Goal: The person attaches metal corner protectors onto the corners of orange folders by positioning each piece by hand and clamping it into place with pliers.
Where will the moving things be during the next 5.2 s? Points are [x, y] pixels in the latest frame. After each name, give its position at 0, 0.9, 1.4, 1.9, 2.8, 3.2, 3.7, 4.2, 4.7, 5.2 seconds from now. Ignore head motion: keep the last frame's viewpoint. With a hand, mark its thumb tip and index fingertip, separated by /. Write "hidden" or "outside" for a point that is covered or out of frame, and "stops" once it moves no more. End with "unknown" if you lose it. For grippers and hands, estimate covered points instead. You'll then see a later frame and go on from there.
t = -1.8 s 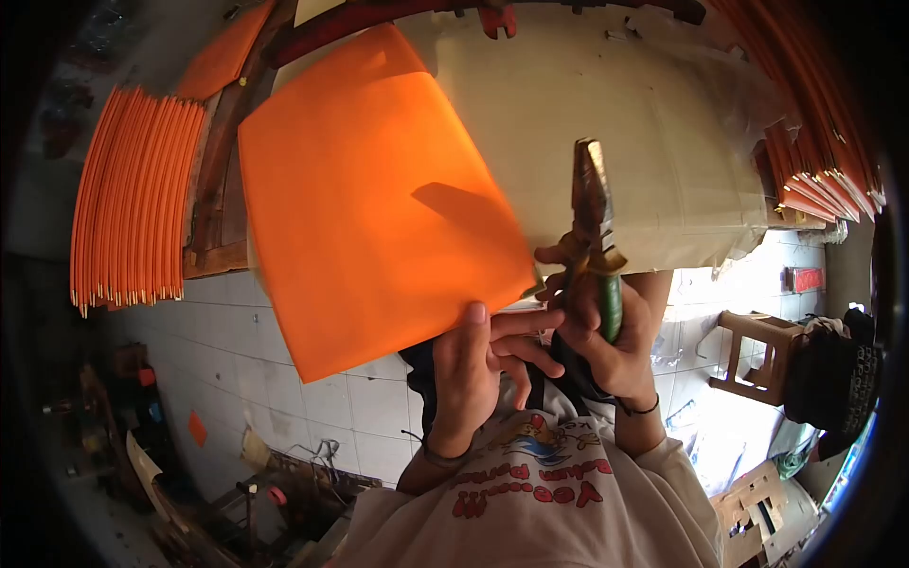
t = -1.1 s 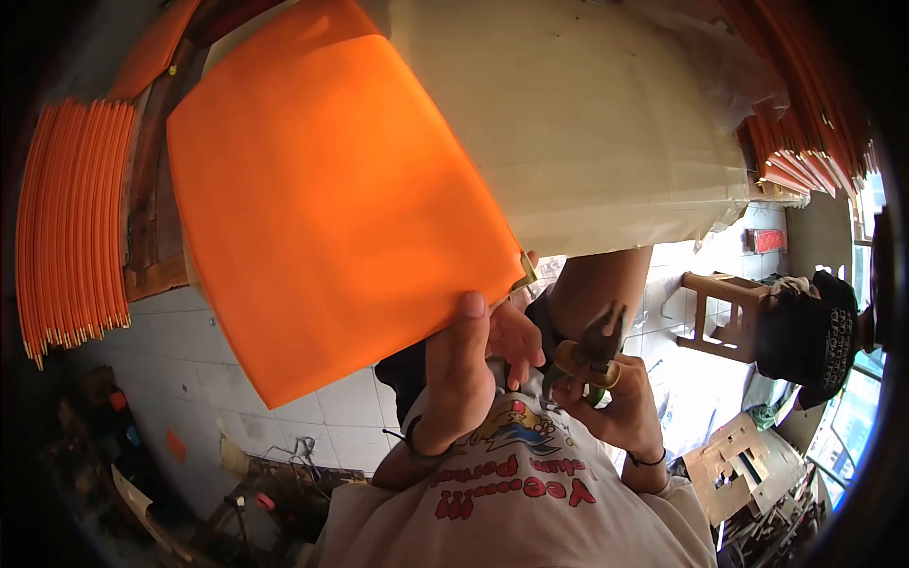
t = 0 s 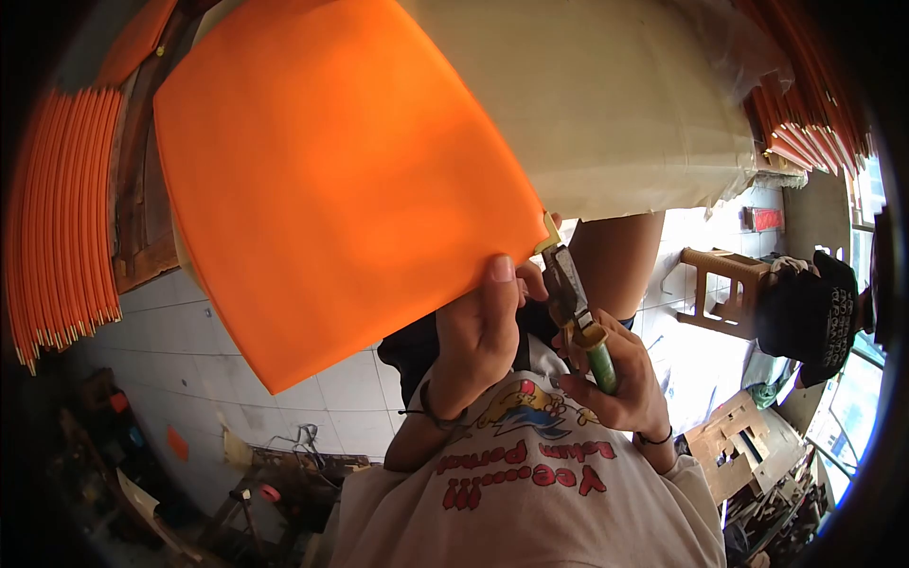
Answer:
orange folder: [338, 185] [343, 181] [335, 182] [336, 182] [334, 185] [334, 184] [319, 136] [298, 138] [295, 135] [309, 129]
green and yellow handled pliers: [579, 315] [573, 332] [576, 331] [573, 327] [577, 329] [576, 330] [580, 321] [582, 333] [570, 309] [541, 328]
gold metal corner protector: [551, 237] [555, 246] [559, 245] [556, 244] [557, 243] [558, 243] [558, 245] [553, 244] [540, 252] [535, 259]
left hand: [495, 255]/[537, 239] [498, 259]/[526, 226] [502, 259]/[528, 221] [499, 262]/[524, 224] [497, 257]/[531, 228] [498, 257]/[530, 226] [495, 241]/[539, 242] [424, 276]/[543, 238] [491, 245]/[555, 261] [523, 257]/[542, 307]
right hand: [564, 383]/[563, 349] [572, 408]/[558, 373] [568, 403]/[552, 369] [567, 392]/[570, 379] [555, 388]/[566, 363] [554, 389]/[563, 362] [563, 383]/[573, 351] [582, 371]/[588, 350] [575, 341]/[573, 315] [533, 343]/[526, 332]

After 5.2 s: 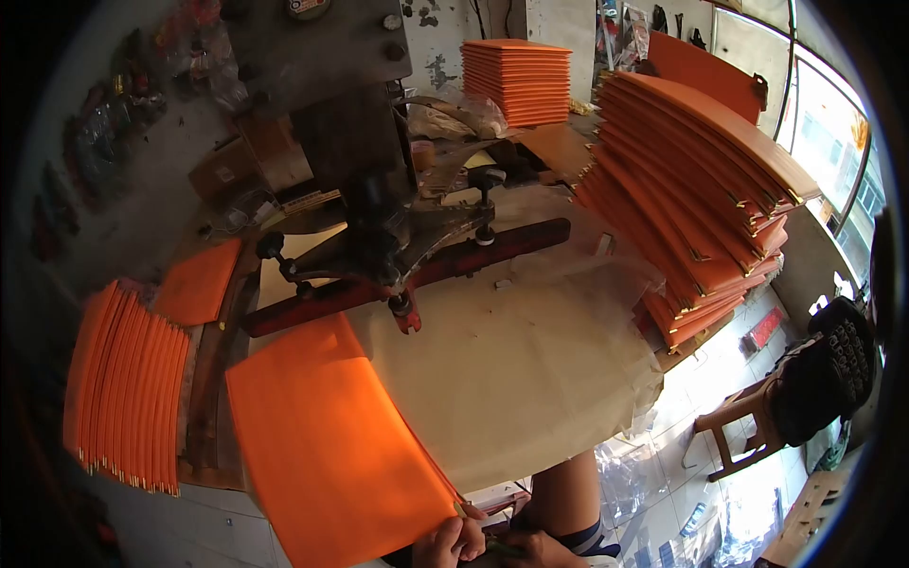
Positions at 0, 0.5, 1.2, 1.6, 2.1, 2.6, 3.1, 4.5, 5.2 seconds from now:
orange folder: [334, 447] [328, 429] [331, 434] [334, 434] [328, 434] [327, 441] [326, 446] [317, 485] [330, 477]
gold metal corner protector: [462, 510] hidden hidden hidden hidden hidden hidden [443, 533] [451, 525]
left hand: [450, 510]/[473, 534] [450, 492]/[472, 495] [447, 497]/[467, 502] [456, 498]/[473, 500] [476, 500]/[469, 488] [453, 478]/[470, 479] [453, 479]/[468, 477] [389, 537]/[432, 522] [412, 528]/[447, 510]
right hand: [498, 558]/[494, 552] [491, 494]/[489, 490] [492, 490]/[489, 485] [492, 494]/[489, 488] [491, 492]/[488, 485] [485, 499]/[482, 491] [483, 511]/[479, 501] outside/[527, 562] outside

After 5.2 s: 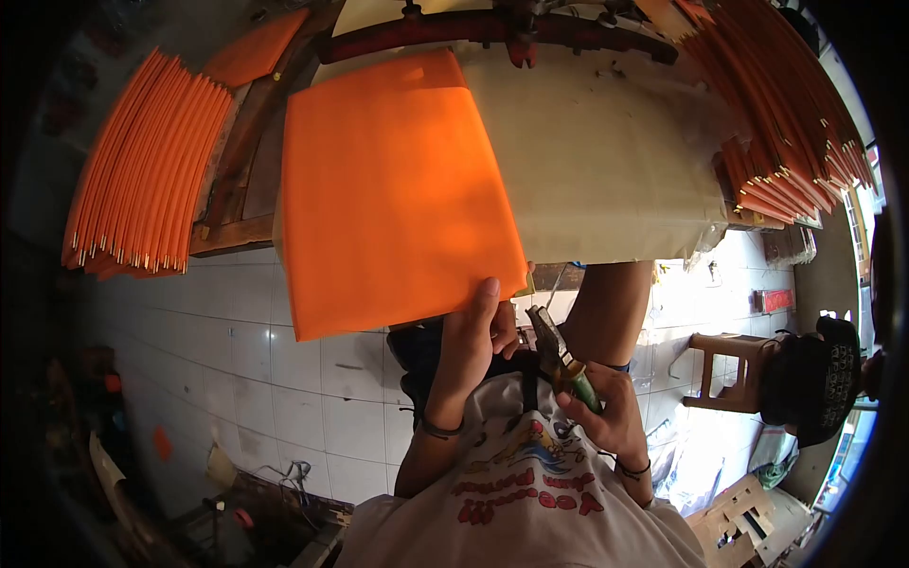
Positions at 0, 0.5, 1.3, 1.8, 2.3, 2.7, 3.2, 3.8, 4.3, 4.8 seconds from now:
orange folder: [398, 202] [403, 202] [404, 196] [410, 200] [405, 200] [404, 202] [402, 184] [391, 183] [389, 178] [401, 167]
green and yellow handled pliers: [564, 362] [562, 355] [576, 323] [575, 327] [580, 330] [584, 326] [578, 324] [578, 320] [676, 243] [624, 149]
gold metal corner protector: [528, 285] [532, 281] [555, 251] [561, 258] [566, 262] [564, 257] [556, 254] [550, 247] [539, 264] [528, 277]
left hand: [489, 277]/[522, 270] [491, 277]/[527, 266] [510, 236]/[546, 230] [521, 255]/[542, 244] [524, 262]/[543, 245] [557, 277]/[551, 242] [560, 262]/[553, 238] [533, 243]/[548, 244] [519, 270]/[534, 281] [510, 281]/[528, 290]
right hand: [559, 396]/[568, 394] [552, 388]/[557, 391] [564, 355]/[570, 359] [556, 359]/[556, 339] [562, 360]/[557, 343] [562, 348]/[571, 323] [555, 345]/[573, 328] [585, 371]/[576, 316] [682, 286]/[672, 260] [641, 168]/[647, 152]

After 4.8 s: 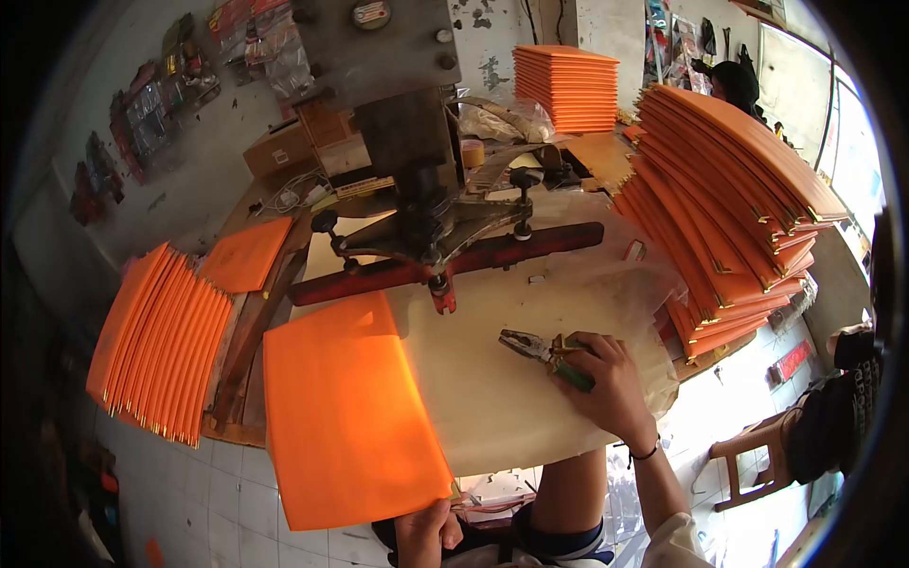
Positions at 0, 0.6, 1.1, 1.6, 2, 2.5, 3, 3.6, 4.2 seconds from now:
orange folder: [348, 416] [351, 408] [347, 404] [346, 395] [343, 391] [343, 387] [334, 384] [326, 392] [330, 368]
gold metal corner protector: [456, 493] [458, 472] [460, 454] hidden hidden hidden hidden hidden hidden
left hand: [439, 498]/[458, 502] [460, 511]/[453, 483] [462, 461]/[451, 441] [461, 460]/[452, 441] [464, 459]/[451, 438] [462, 456]/[450, 441] [460, 462]/[449, 447] [455, 457]/[452, 440] [444, 446]/[443, 428]
right hand: [562, 379]/[566, 362] [558, 379]/[569, 362] [554, 384]/[566, 362] [820, 230]/[831, 213] [810, 228]/[817, 217] [823, 234]/[817, 211] [817, 229]/[814, 210] [751, 295]/[744, 273] [446, 394]/[443, 382]

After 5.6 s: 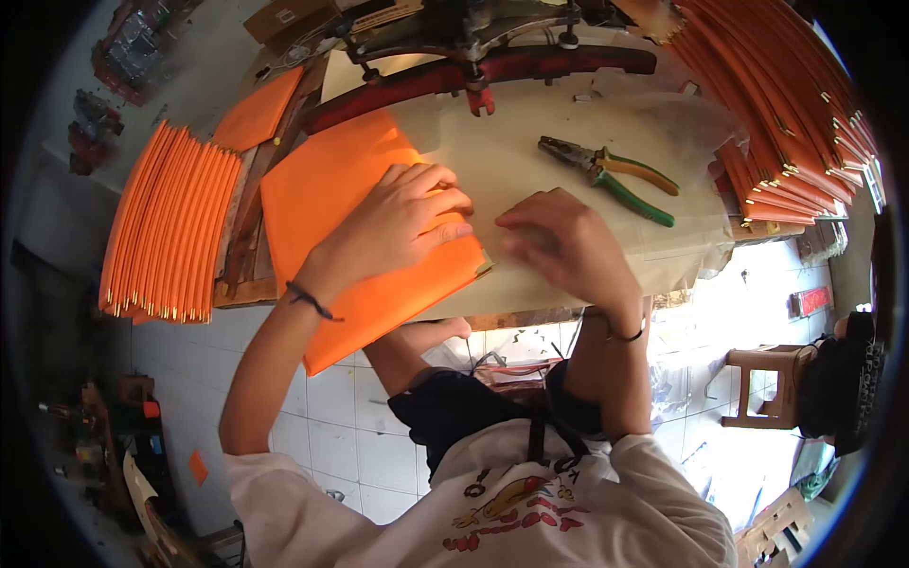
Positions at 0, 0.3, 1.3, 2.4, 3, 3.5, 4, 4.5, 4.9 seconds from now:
orange folder: [355, 234] [361, 231] [364, 239] [345, 200] [348, 202] [352, 206] [351, 214] [365, 232] [362, 236]
gold metal corner protector: [484, 264] [487, 261] [485, 265] [485, 266] [484, 264] [485, 265] [486, 265] [485, 277] [470, 314]
left hand: [460, 229]/[458, 207] [475, 212]/[457, 209] [477, 213]/[456, 212] [477, 223]/[452, 215] [477, 224]/[453, 214] [473, 222]/[450, 215] [472, 227]/[449, 215] [476, 249]/[444, 227] [457, 318]/[452, 268]
right hand: [511, 252]/[506, 231] [501, 273]/[503, 250] [501, 282]/[501, 252] [491, 271]/[491, 248] [492, 274]/[490, 246] [492, 273]/[493, 249] [492, 276]/[496, 250] [500, 287]/[500, 252] [525, 277]/[527, 252]

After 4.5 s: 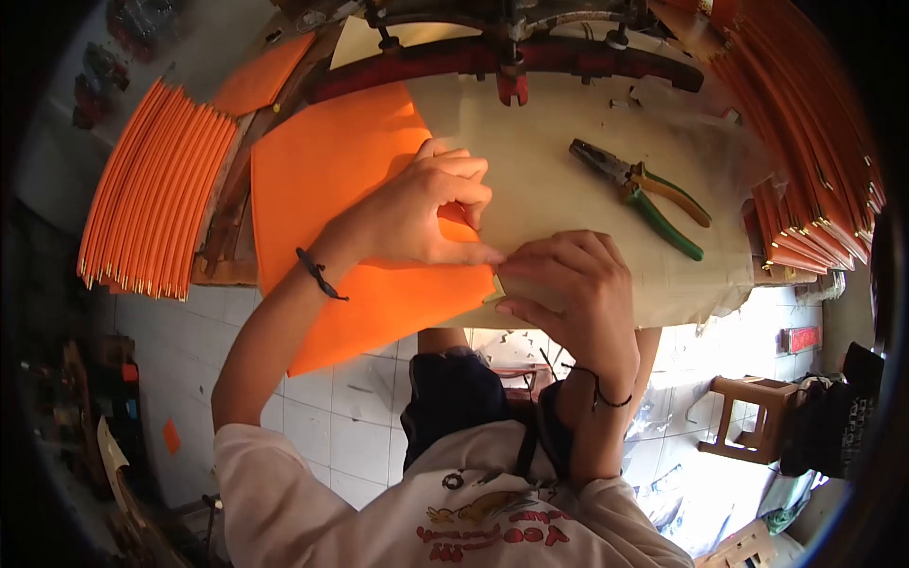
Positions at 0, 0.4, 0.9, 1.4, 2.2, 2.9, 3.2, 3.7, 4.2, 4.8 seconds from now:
orange folder: [362, 224] [358, 230] [356, 234] [374, 224] [343, 212] [322, 233] [312, 251] [305, 247] [306, 254] [289, 276]
green and yellow handled pliers: [636, 186] [636, 186] [636, 186] [636, 186] [636, 186] [636, 186] [636, 186] [636, 186] [636, 186] [540, 288]
gold metal corner protector: [496, 293] [475, 335] [435, 367] [435, 366] [402, 337] [391, 348] [380, 354] [384, 346] [350, 380] [338, 379]
left hand: [488, 259]/[455, 228] [459, 338]/[460, 280] [420, 383]/[445, 328] [424, 376]/[443, 350] [370, 328]/[378, 275] [313, 321]/[336, 292] [383, 381]/[346, 361] [337, 346]/[380, 335] [312, 370]/[348, 360] [335, 391]/[336, 358]
right hand: [511, 305]/[517, 268] [541, 298]/[549, 272] [543, 297]/[550, 284] [550, 297]/[555, 287] [549, 294]/[555, 284] [413, 363]/[402, 308] [385, 365]/[384, 297] [393, 376]/[406, 314] [637, 229]/[662, 187] [567, 338]/[551, 302]

